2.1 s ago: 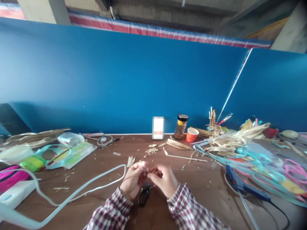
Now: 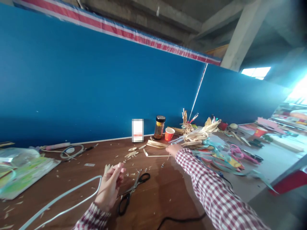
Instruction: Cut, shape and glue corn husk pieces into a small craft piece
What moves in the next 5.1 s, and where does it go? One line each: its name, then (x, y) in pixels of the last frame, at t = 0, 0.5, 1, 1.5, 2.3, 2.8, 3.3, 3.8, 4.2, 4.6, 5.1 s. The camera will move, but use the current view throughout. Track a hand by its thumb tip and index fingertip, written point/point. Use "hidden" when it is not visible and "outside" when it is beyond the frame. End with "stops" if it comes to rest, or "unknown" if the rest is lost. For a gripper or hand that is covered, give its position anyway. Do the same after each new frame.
short thin corn husk strip: hidden (170, 130) (138, 159) (126, 170) (133, 175) (126, 171) (126, 173) (133, 167) (133, 172) (135, 169) (138, 167)
left hand: (123, 165)/(124, 164) (123, 165)/(125, 165) (131, 169)/(134, 164) (126, 168)/(127, 170) (133, 174)/(136, 163) (130, 171)/(133, 170) (130, 174)/(128, 176) (131, 174)/(129, 165) (132, 176)/(134, 173) (131, 175)/(134, 170) (132, 173)/(135, 173)
right hand: (166, 148)/(168, 147) (171, 130)/(170, 132) (139, 164)/(142, 161) (126, 177)/(129, 180) (133, 171)/(133, 176) (130, 175)/(132, 177) (133, 177)/(133, 177) (138, 168)/(138, 172) (135, 173)/(136, 175) (141, 166)/(139, 170) (142, 165)/(139, 168)

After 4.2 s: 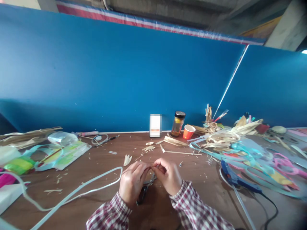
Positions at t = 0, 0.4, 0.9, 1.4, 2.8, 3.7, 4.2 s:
short thin corn husk strip: (151, 166) (153, 164) (155, 162) (156, 161) (154, 161) (187, 145) hidden
left hand: (149, 170)/(152, 167) (148, 168)/(151, 164) (150, 167)/(153, 167) (150, 167)/(152, 168) (138, 158)/(140, 161) (134, 155)/(138, 155) (134, 157)/(138, 156)
right hand: (153, 167)/(153, 170) (159, 162)/(156, 165) (159, 161)/(157, 164) (164, 156)/(162, 159) (158, 162)/(156, 163) (190, 146)/(188, 146) (197, 149)/(193, 145)

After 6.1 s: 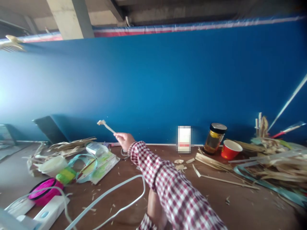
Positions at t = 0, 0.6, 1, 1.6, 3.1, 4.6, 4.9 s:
long corn husk strip: (108, 128) (177, 183) (188, 199) (226, 193) (237, 183) (184, 203) (182, 202)
right hand: (117, 136)/(114, 136) (204, 205)/(193, 198) (210, 204)/(204, 201) (217, 203)/(205, 208) (231, 190)/(223, 203) outside outside

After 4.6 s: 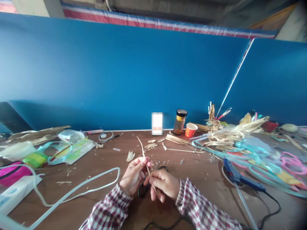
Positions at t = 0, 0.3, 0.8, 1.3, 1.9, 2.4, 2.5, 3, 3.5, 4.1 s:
long corn husk strip: (146, 162) (144, 161) (145, 160) (152, 160) (151, 160) (153, 162) (156, 162) stops
left hand: (147, 159)/(147, 162) (147, 161)/(145, 163) (148, 160)/(146, 165) (153, 164)/(153, 165) (153, 163)/(153, 167) (154, 166)/(153, 167) (154, 166)/(153, 168) (157, 169)/(155, 173) (157, 171)/(154, 173) (158, 169)/(156, 169)
right hand: (149, 178)/(143, 185) (148, 181)/(143, 188) (148, 182)/(147, 183) (151, 173)/(154, 177) (154, 167)/(154, 175) (153, 169)/(156, 170) (153, 168)/(157, 170) (152, 173)/(158, 174) (153, 173)/(156, 171) (155, 171)/(159, 168)

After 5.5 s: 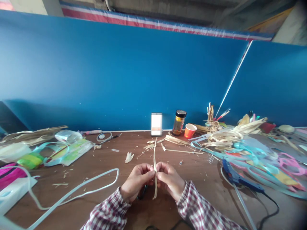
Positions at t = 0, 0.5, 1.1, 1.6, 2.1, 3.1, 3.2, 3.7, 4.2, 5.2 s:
long corn husk strip: (155, 167) (156, 165) (156, 165) (154, 165) (153, 167) (160, 162) (157, 161) (159, 162) (159, 167) (157, 164)
left hand: (156, 171)/(155, 173) (157, 170)/(158, 170) (157, 170)/(157, 172) (156, 172)/(156, 172) (142, 158)/(141, 159) (134, 152)/(135, 154) (147, 162)/(149, 162) (159, 173)/(158, 167) (160, 174)/(161, 185) (157, 170)/(160, 177)
right hand: (154, 173)/(157, 172) (155, 171)/(159, 168) (155, 172)/(161, 168) (155, 173)/(161, 168) (157, 175)/(163, 167) (160, 164)/(164, 162) (157, 168)/(160, 164) (156, 167)/(156, 167) (160, 162)/(158, 165) (168, 158)/(166, 152)

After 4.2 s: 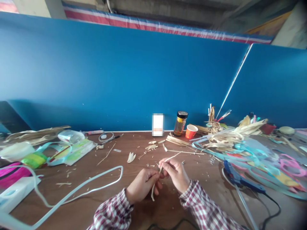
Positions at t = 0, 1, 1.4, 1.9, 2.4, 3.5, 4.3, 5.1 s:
long corn husk strip: (162, 167) (159, 165) (157, 168) (153, 165) (150, 168) (152, 168) (147, 167) (158, 166)
left hand: (162, 174)/(163, 185) (159, 170)/(163, 177) (156, 171)/(156, 181) (151, 168)/(156, 160) (151, 166)/(152, 169) (154, 166)/(159, 165) (155, 167)/(151, 175) (151, 170)/(156, 165)
right hand: (163, 162)/(160, 166) (171, 158)/(168, 153) (159, 171)/(154, 172) (159, 166)/(159, 175) (155, 172)/(148, 181) (157, 171)/(155, 173) (154, 174)/(151, 179) (164, 165)/(160, 166)

